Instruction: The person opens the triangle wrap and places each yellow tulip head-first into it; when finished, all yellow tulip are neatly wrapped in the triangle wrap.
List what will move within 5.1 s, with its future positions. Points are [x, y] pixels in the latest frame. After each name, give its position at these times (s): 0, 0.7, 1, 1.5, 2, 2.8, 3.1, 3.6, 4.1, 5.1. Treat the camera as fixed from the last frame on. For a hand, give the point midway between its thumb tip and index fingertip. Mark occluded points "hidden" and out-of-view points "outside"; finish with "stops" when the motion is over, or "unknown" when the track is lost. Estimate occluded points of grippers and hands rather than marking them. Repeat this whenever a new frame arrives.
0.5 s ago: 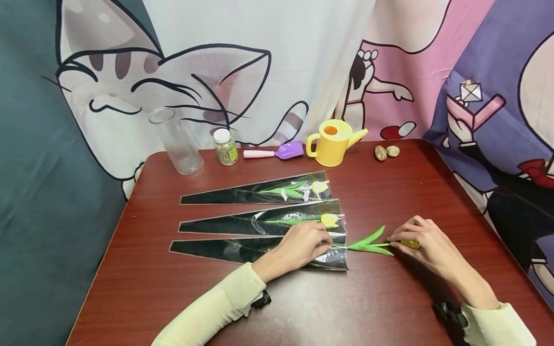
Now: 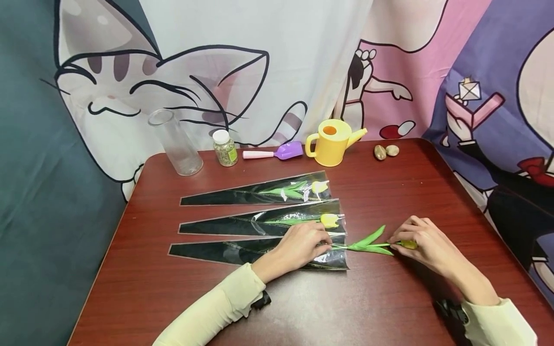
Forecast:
yellow tulip with green leaves: [373, 246] [356, 253] [342, 252] [335, 253] [336, 253] [333, 256] [333, 255] [327, 250] [329, 248] [327, 253]
left hand: [332, 249] [336, 248] [337, 247] [334, 246] [335, 247] [334, 246] [335, 246] [336, 244] [336, 242] [342, 243]
right hand: [393, 248] [375, 255] [358, 255] [354, 253] [356, 257] [374, 262] [375, 259] [368, 250] [370, 248] [356, 248]

